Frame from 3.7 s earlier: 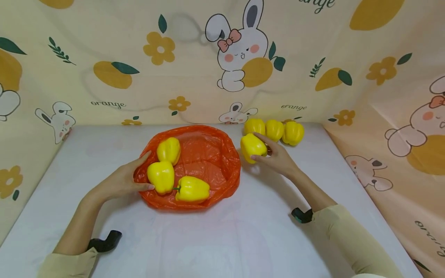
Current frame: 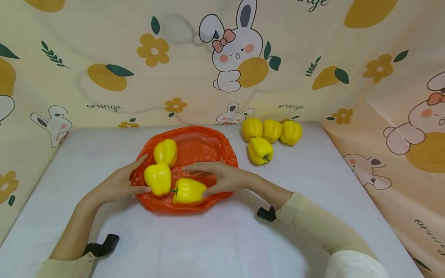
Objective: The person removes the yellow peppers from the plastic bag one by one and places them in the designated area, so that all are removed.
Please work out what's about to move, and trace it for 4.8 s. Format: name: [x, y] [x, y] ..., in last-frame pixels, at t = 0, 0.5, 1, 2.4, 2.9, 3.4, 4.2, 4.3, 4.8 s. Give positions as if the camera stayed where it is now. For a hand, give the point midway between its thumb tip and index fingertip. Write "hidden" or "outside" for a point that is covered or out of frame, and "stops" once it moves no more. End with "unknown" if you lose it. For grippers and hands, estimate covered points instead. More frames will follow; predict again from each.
yellow bell pepper: [190, 192] [189, 192] [189, 190] [226, 161] [248, 150] [266, 142] [282, 138] [283, 139] [284, 145]
right hand: [196, 183] [191, 191] [192, 190] [232, 157] [255, 146] [273, 139] [290, 134] [290, 135] [290, 141]

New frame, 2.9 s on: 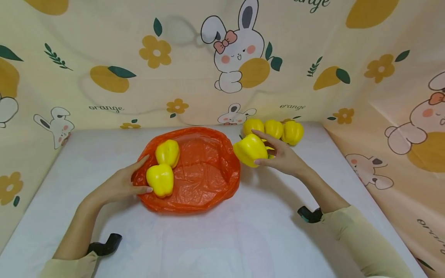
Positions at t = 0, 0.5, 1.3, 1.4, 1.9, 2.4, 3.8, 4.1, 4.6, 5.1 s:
yellow bell pepper: [250, 151] [268, 143] [284, 139] [285, 139] [286, 146] [283, 151] stops
right hand: [257, 147] [275, 139] [291, 135] [292, 135] [291, 141] [287, 146] [276, 135] [265, 135] [240, 137] [216, 143]

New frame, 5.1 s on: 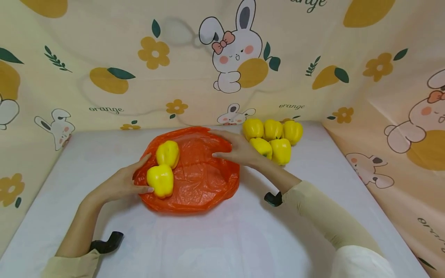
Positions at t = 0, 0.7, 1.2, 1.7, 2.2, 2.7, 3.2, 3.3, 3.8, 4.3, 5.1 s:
yellow bell pepper: [168, 154] [168, 154] [168, 154] [167, 152] [170, 151] [179, 149] [189, 145] [191, 143] [210, 138] [227, 134] [262, 129]
right hand: [215, 143] [189, 149] [177, 152] [173, 151] [177, 149] [186, 147] [196, 143] [199, 142] [218, 137] [235, 133] [271, 129]

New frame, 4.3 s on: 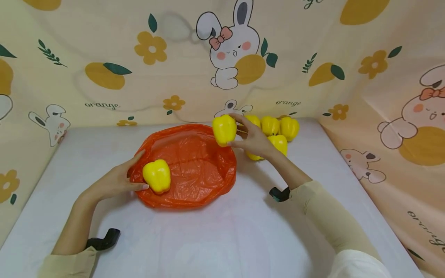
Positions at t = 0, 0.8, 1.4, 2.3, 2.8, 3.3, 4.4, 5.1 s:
yellow bell pepper: [225, 130] [259, 125] [280, 128] [298, 138] [297, 145] stops
right hand: [232, 129] [267, 125] [288, 127] [307, 136] [307, 144] [304, 147] [298, 138] [268, 138]

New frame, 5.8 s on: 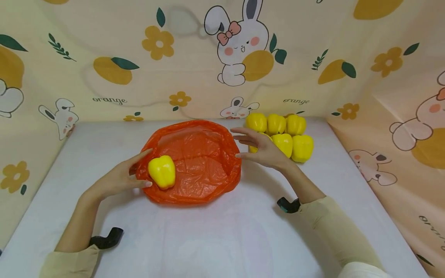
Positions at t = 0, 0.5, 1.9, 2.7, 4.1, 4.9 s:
yellow bell pepper: [161, 171] [161, 171] [161, 170] [169, 165] [210, 155] [245, 153]
right hand: [239, 143] [210, 152] [170, 168] [175, 163] [218, 151] [253, 151]

